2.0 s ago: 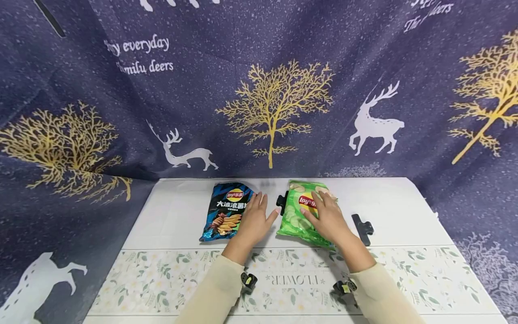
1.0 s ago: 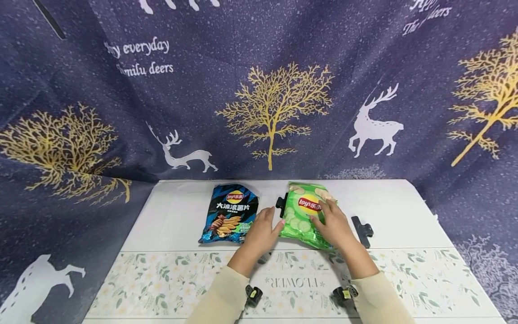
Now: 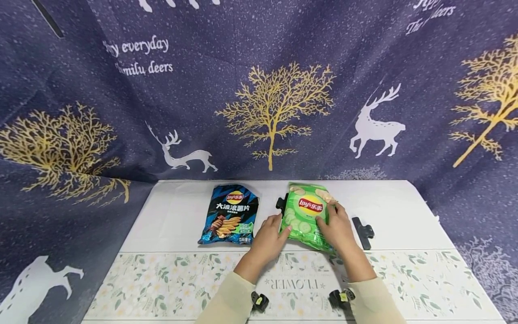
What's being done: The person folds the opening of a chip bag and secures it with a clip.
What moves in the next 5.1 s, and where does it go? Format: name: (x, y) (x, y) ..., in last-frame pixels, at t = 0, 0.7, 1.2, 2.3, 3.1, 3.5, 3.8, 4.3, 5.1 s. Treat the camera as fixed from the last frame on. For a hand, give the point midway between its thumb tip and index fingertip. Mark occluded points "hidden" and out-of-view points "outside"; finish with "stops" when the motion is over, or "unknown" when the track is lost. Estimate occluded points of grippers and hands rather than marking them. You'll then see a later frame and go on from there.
left hand: (285, 219) (288, 222) (287, 221) (286, 219) (281, 214) (279, 207) (284, 206) (289, 198) (299, 184)
right hand: (324, 210) (329, 209) (329, 206) (335, 203) (334, 199) (333, 200) stops

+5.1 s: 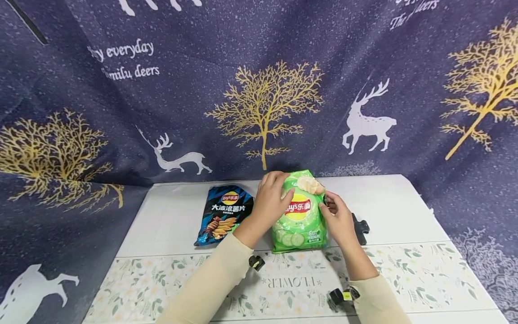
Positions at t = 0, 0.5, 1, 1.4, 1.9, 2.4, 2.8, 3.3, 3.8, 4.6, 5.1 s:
left hand: (292, 182) (295, 174) (301, 177) (302, 178) (302, 179) stops

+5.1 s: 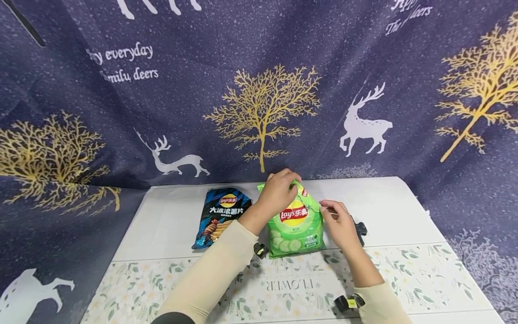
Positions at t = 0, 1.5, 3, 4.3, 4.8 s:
right hand: (321, 205) (347, 218) (362, 227) (362, 226) (359, 221)

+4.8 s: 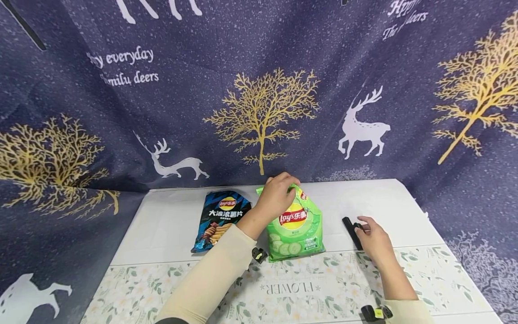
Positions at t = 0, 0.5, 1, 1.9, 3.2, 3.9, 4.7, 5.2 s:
black bag clip: (355, 232) (352, 228) (348, 222) (335, 215) (326, 212) (323, 208) (319, 202) (317, 202)
right hand: (359, 223) (356, 223) (352, 218) (339, 212) (331, 211) (330, 208) (326, 202) (323, 199)

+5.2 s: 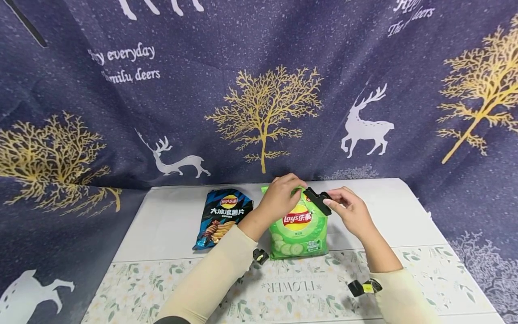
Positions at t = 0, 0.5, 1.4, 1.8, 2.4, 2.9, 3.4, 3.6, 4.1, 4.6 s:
left hand: (305, 190) (306, 187) (305, 183) (301, 181) (288, 178) (276, 175) (267, 180) (266, 182) (266, 190) (268, 196)

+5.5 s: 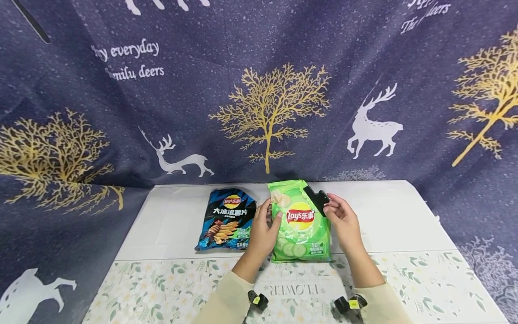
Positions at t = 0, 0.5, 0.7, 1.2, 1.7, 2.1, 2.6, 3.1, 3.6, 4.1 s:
green Lay's chip bag: (300, 221) (302, 219) (304, 220) (307, 219) (311, 219) (313, 219) (315, 219) stops
black bag clip: (318, 200) (320, 199) (321, 199) (324, 198) (328, 198) (331, 199) (331, 200) (332, 201) stops
left hand: (276, 205) (278, 209) (280, 210) (282, 213) (286, 218) (288, 221) (292, 223) (295, 226) stops
right hand: (327, 202) (329, 202) (331, 203) (334, 206) (338, 205) (340, 205) (343, 206) (341, 208) (338, 209) (337, 210)

